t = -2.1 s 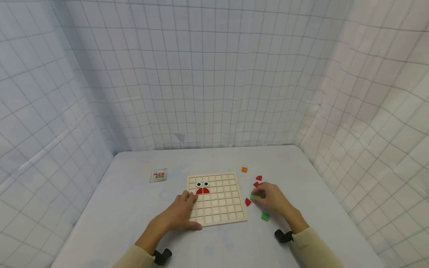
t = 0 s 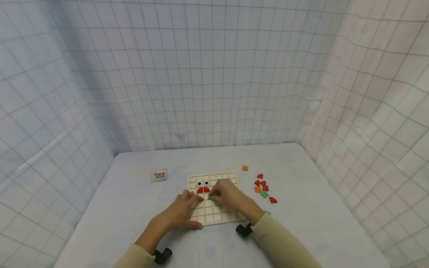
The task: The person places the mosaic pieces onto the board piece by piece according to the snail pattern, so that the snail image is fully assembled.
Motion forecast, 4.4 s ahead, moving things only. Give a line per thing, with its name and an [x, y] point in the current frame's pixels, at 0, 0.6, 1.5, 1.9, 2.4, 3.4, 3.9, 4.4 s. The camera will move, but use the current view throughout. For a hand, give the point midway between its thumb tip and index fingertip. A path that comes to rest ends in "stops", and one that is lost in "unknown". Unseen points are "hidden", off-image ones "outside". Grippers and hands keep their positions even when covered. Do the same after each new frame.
right hand: [204, 196] [201, 196] [202, 197] [209, 200] [228, 203] [239, 202] [240, 201] [240, 198]

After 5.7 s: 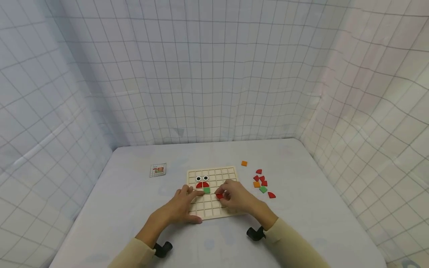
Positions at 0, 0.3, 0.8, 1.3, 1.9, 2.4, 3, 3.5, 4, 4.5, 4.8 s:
red quarter-circle tile: [220, 196] [213, 198] [208, 198] stops
right hand: [212, 198] [206, 200] [202, 201] [200, 200] [200, 198] [202, 199] [215, 194] [245, 189] [254, 192] stops

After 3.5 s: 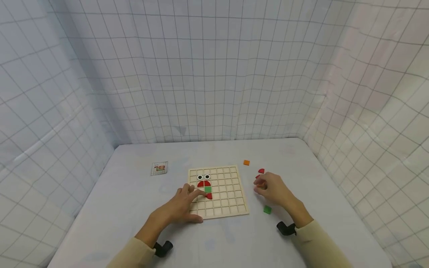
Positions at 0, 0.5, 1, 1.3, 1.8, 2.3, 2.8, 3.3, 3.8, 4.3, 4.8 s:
green square tile: [266, 189] [266, 189] [265, 188] [265, 188] [265, 188] [263, 187] [259, 187] [252, 187] [242, 190] [233, 194] [224, 195]
right hand: [247, 188] [257, 192] [257, 191] [257, 190] [257, 190] [256, 189] [251, 188] [245, 189] [235, 192] [225, 195] [216, 197]

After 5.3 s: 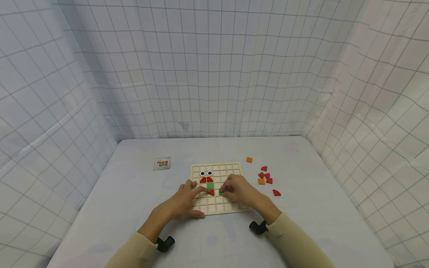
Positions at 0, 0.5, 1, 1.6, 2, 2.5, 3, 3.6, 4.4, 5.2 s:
right hand: [215, 194] [214, 194] [212, 193] [211, 193] [214, 194] [221, 194] [243, 194] [262, 206] [262, 207] [259, 206]

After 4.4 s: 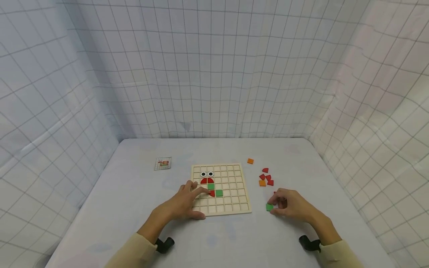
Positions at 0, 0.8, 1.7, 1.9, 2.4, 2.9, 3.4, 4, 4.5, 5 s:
green square tile: [269, 208] [266, 207] [250, 200] [245, 198] [236, 194] [232, 193] [230, 194] stops
right hand: [263, 208] [259, 208] [243, 201] [238, 200] [229, 195] [225, 194] [224, 196] stops

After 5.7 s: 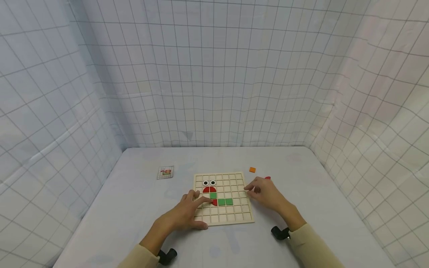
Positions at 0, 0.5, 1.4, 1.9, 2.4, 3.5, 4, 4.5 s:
small red tile: hidden hidden [264, 185] [264, 183] [263, 183] [256, 182] [250, 185] [243, 189]
right hand: [240, 192] [255, 184] [256, 186] [255, 184] [254, 184] [247, 184] [241, 186] [234, 192]

